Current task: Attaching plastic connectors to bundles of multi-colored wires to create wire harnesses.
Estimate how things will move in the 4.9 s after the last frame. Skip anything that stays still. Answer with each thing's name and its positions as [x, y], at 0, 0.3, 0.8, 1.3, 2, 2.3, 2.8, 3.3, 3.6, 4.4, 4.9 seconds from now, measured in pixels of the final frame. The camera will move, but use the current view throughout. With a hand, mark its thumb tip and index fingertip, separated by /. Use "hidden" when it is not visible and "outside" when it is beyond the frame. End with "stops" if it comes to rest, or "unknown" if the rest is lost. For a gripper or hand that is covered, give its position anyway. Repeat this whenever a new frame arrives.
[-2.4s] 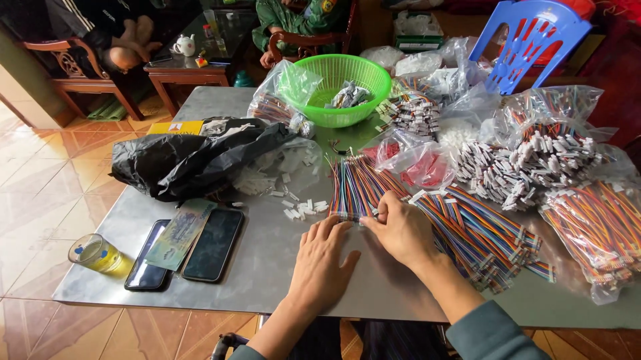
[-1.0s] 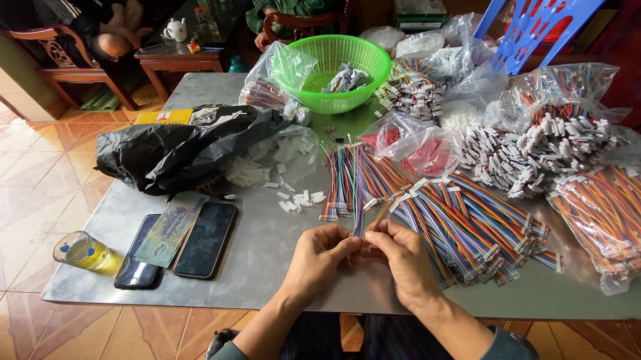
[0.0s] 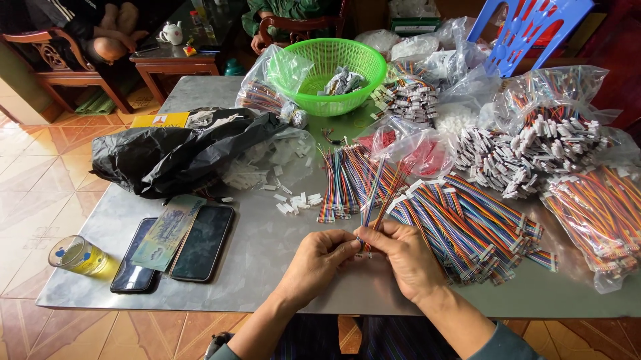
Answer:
rainbow ribbon wire bundle: [375, 208] [379, 206] [398, 225] [391, 265] [379, 285] [385, 282] [388, 276] [393, 266] [395, 265] [395, 262] [396, 258]
white plastic connector: hidden hidden hidden hidden hidden hidden hidden hidden [286, 213] [312, 207] [339, 214]
left hand: [359, 243]/[361, 256] [362, 246]/[360, 259] [374, 263]/[373, 276] [362, 237]/[364, 228] [357, 238]/[353, 243] [357, 236]/[354, 244] [354, 231]/[349, 241] [305, 221]/[304, 224] [296, 228]/[296, 210] [316, 209]/[313, 201] [343, 217]/[342, 212]
right hand: [359, 231]/[362, 240] [361, 233]/[366, 240] [390, 208]/[394, 213] [373, 227]/[379, 230] [354, 248]/[361, 255] [355, 251]/[367, 256] [355, 239]/[358, 250] [364, 231]/[366, 240] [364, 231]/[367, 238] [366, 232]/[369, 239] [366, 227]/[366, 233]

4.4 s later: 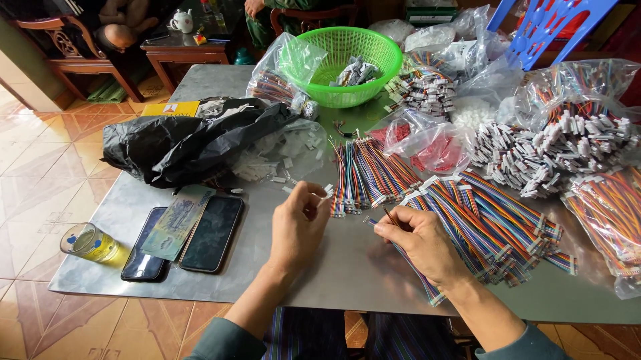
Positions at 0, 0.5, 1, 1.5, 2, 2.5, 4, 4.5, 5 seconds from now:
rainbow ribbon wire bundle: [407, 260] [408, 256] [404, 256] [405, 257] [408, 265] [408, 266] [390, 249] [371, 249] [397, 249]
white plastic connector: [322, 201] [350, 209] [362, 215] [363, 217] [368, 220] [365, 224] [364, 218] [368, 222] [395, 196]
left hand: [326, 203]/[324, 195] [354, 213]/[353, 207] [356, 212]/[363, 206] [357, 214]/[364, 208] [361, 225]/[364, 210] [358, 228]/[363, 213] [358, 217]/[362, 224] [363, 220]/[358, 237] [378, 225]/[377, 233]
right hand: [377, 228]/[380, 236] [378, 224]/[378, 230] [375, 229]/[375, 236] [374, 229]/[376, 237] [374, 229]/[377, 243] [373, 228]/[373, 245] [369, 229]/[364, 238] [370, 232]/[370, 244] [397, 206]/[394, 208]

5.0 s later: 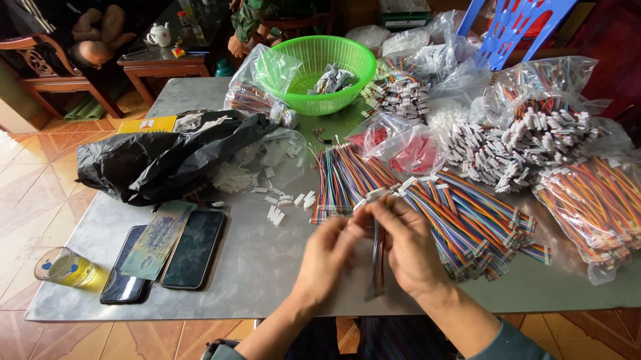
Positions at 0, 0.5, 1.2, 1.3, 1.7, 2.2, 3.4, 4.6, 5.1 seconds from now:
rainbow ribbon wire bundle: [378, 250] [347, 201] [366, 219] [371, 223] [377, 238] [368, 280] [378, 272] [386, 273] [393, 276]
white plastic connector: [373, 198] [337, 157] [362, 167] [368, 172] [376, 188] [342, 233] [343, 233] [345, 227] [349, 228]
left hand: [358, 228]/[359, 236] [363, 242]/[358, 258] [380, 266]/[370, 274] [383, 275]/[377, 277] [390, 289]/[374, 294] [351, 229]/[345, 229] [348, 229]/[344, 234] [342, 223]/[346, 220] [350, 231]/[349, 224]
right hand: [374, 209]/[372, 211] [351, 238]/[349, 236] [369, 217]/[371, 217] [375, 211]/[376, 212] [382, 207]/[381, 210] [346, 238]/[345, 242] [353, 237]/[351, 242] [359, 231]/[359, 236] [363, 232]/[365, 241]

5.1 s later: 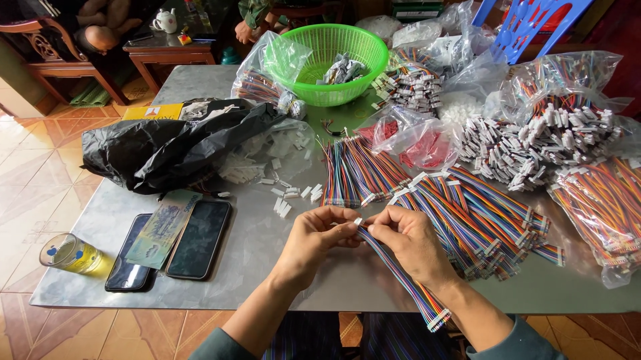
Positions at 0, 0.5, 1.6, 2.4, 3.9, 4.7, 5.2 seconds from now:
rainbow ribbon wire bundle: [402, 273] [398, 275] [444, 206] [376, 92] [432, 198] stops
white plastic connector: [358, 223] [357, 221] [410, 182] [328, 79] [385, 190] stops
left hand: [358, 226]/[357, 219] [358, 227]/[357, 222] [336, 221]/[341, 213] [351, 223]/[353, 201] [361, 237]/[362, 240] [359, 229]/[357, 238] [362, 240]/[358, 250]
right hand: [371, 228]/[373, 237] [370, 227]/[371, 238] [416, 188]/[423, 171] [409, 103]/[411, 96] [376, 201]/[374, 206] [369, 222]/[366, 225] [356, 228]/[354, 234]

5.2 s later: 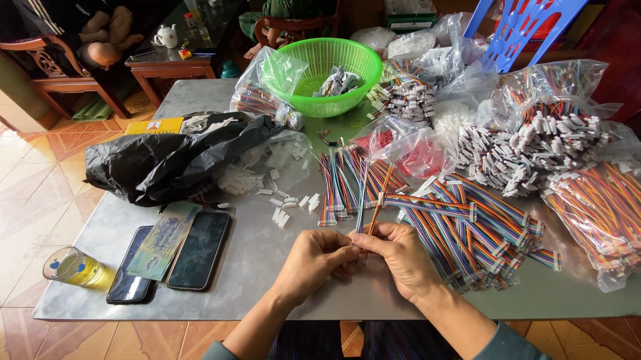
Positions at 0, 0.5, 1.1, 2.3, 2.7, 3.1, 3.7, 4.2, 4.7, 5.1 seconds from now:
rainbow ribbon wire bundle: [369, 208] [376, 240] [385, 253] [377, 282] [383, 282] [380, 278] [390, 265] stops
white plastic connector: hidden hidden hidden hidden hidden hidden [280, 220] [337, 232] [343, 225] [347, 226]
left hand: [359, 247]/[356, 258] [369, 275]/[365, 286] [374, 294]/[361, 301] [352, 234]/[344, 245] [351, 237]/[345, 244] [349, 231]/[340, 248] [295, 224]/[287, 227] [346, 241]/[341, 229] [339, 223]/[347, 218] [341, 224]/[349, 220]
right hand: [353, 236]/[352, 242] [363, 229]/[360, 226] [371, 221]/[370, 221] [348, 249]/[343, 254] [355, 255]/[361, 267] [353, 242]/[349, 248] [361, 232]/[363, 244] [357, 237]/[360, 244] [354, 237]/[357, 247] [350, 238]/[352, 248]

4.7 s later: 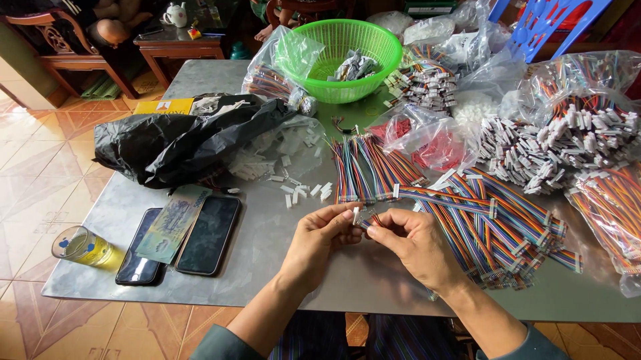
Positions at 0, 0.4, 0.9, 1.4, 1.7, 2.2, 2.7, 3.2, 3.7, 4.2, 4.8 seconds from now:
rainbow ribbon wire bundle: [402, 257] [402, 258] [405, 264] [407, 266] [406, 264] [402, 262] [403, 261] [403, 262] [404, 264] [400, 270] [400, 276]
left hand: [351, 213]/[359, 208] [353, 214]/[361, 211] [359, 224]/[361, 211] [360, 230]/[364, 213] [354, 228]/[358, 213] [355, 230]/[359, 216] [357, 229]/[361, 215] [357, 229]/[361, 217] [362, 231]/[361, 214] stops

